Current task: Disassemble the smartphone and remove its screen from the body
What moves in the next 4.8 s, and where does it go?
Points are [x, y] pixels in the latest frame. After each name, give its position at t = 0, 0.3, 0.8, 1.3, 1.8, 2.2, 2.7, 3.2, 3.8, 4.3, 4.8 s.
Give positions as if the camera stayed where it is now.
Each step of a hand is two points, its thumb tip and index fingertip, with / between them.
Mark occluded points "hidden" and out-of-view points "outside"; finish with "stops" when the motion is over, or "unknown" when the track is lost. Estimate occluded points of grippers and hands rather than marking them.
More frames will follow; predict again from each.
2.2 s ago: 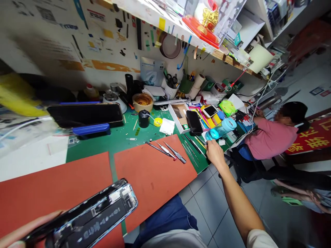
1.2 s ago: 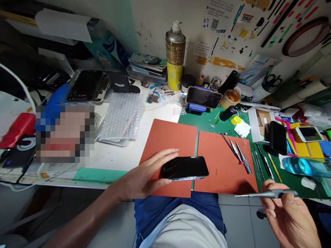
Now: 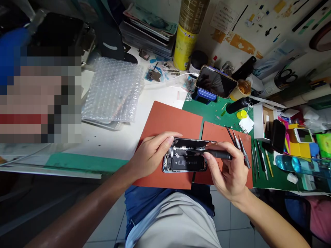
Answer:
opened smartphone: [185, 157] [186, 157] [186, 156] [184, 156] [183, 156] [182, 157] [181, 157] [179, 163] [181, 159] [181, 159] [186, 160]
gray precision screwdriver: [213, 154] [215, 153] [215, 153] [211, 152] [205, 152] [199, 151] [195, 148] [197, 156] hidden hidden [219, 149]
left hand: [172, 137]/[180, 137] [171, 137]/[179, 137] [172, 137]/[179, 138] [173, 136]/[179, 138] [172, 136]/[180, 138] [172, 138]/[181, 139] [173, 139]/[182, 138] [173, 145]/[186, 140] [174, 146]/[184, 139] [175, 147]/[184, 141] [179, 150]/[183, 150]
right hand: [208, 157]/[216, 143] [210, 155]/[217, 143] [210, 156]/[217, 144] [207, 155]/[212, 143] [203, 157]/[199, 145] [197, 151]/[199, 153] [196, 154]/[195, 152] [194, 161]/[193, 156] [190, 152]/[190, 147] [193, 153]/[191, 146] [219, 144]/[227, 144]

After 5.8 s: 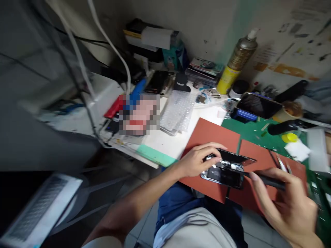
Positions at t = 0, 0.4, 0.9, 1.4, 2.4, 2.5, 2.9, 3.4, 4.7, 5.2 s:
gray precision screwdriver: [264, 179] [260, 176] [256, 173] [256, 173] [244, 170] [244, 170] [244, 170] [245, 170] [254, 171] [321, 200]
right hand: [248, 177]/[262, 171] [251, 173]/[255, 170] [246, 171]/[250, 169] [247, 171]/[250, 169] [241, 172]/[240, 171] [241, 173]/[239, 170] [241, 171]/[239, 169] [239, 172]/[239, 169] [261, 167]/[266, 172] [330, 207]/outside

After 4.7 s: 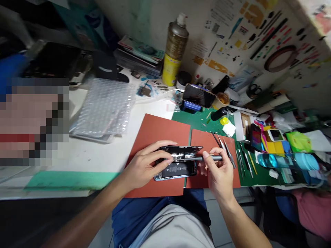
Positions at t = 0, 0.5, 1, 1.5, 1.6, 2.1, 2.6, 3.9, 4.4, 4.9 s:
opened smartphone: [176, 165] [180, 165] [182, 165] [186, 164] [185, 164] [190, 164] [190, 164] [191, 164] [188, 165] [184, 166]
gray precision screwdriver: [202, 158] [243, 162] [237, 161] stops
left hand: [169, 158]/[173, 162] [169, 159]/[169, 157] [168, 159]/[169, 159] [167, 150]/[172, 153] [179, 142]/[183, 144] [207, 137]/[204, 140] [205, 136]/[203, 139] unknown
right hand: [206, 154]/[211, 156] [247, 164]/[248, 164] [234, 162]/[231, 155] [208, 153]/[201, 153] [208, 155]/[202, 154] [210, 157]/[201, 156] [208, 158]/[202, 157] [207, 159]/[203, 156] [210, 159]/[203, 157] [207, 156]/[203, 156]

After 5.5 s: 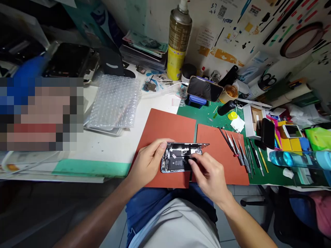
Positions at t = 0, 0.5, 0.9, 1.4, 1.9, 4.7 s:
small metal connector bracket: [182, 153] [180, 151] [180, 150] [211, 150] [215, 129] hidden
right hand: [194, 160]/[190, 156] [186, 154]/[181, 151] [186, 153]/[181, 153] [213, 147]/[212, 150] [216, 131]/[213, 133] [253, 162]/[251, 166]

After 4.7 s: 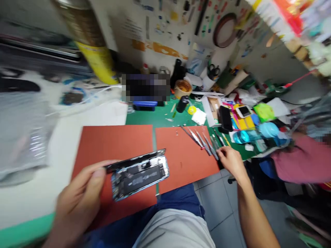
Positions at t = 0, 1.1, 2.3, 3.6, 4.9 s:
opened smartphone: hidden [129, 178] [123, 180] [130, 178] hidden
thin metal pry tool: [218, 147] [156, 167] [154, 168] [154, 170] [212, 132]
right hand: [219, 150]/[219, 154] [148, 170]/[154, 166] [144, 171]/[153, 168] [141, 172]/[152, 170] [213, 127]/[211, 126]

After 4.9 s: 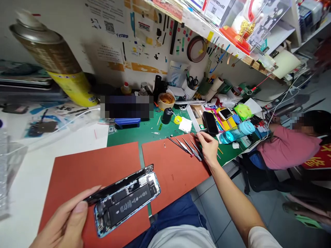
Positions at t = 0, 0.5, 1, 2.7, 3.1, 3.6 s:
opened smartphone: hidden hidden [133, 197] [128, 200] [124, 203] [115, 209]
gray precision screwdriver: [198, 149] [198, 149] [198, 149] [201, 151] [197, 158] [185, 180]
thin metal pry tool: [199, 138] [198, 142] [216, 150] hidden hidden hidden
right hand: [199, 134]/[198, 133] [201, 137]/[199, 137] [211, 151]/[211, 147] [202, 157]/[204, 157] unknown

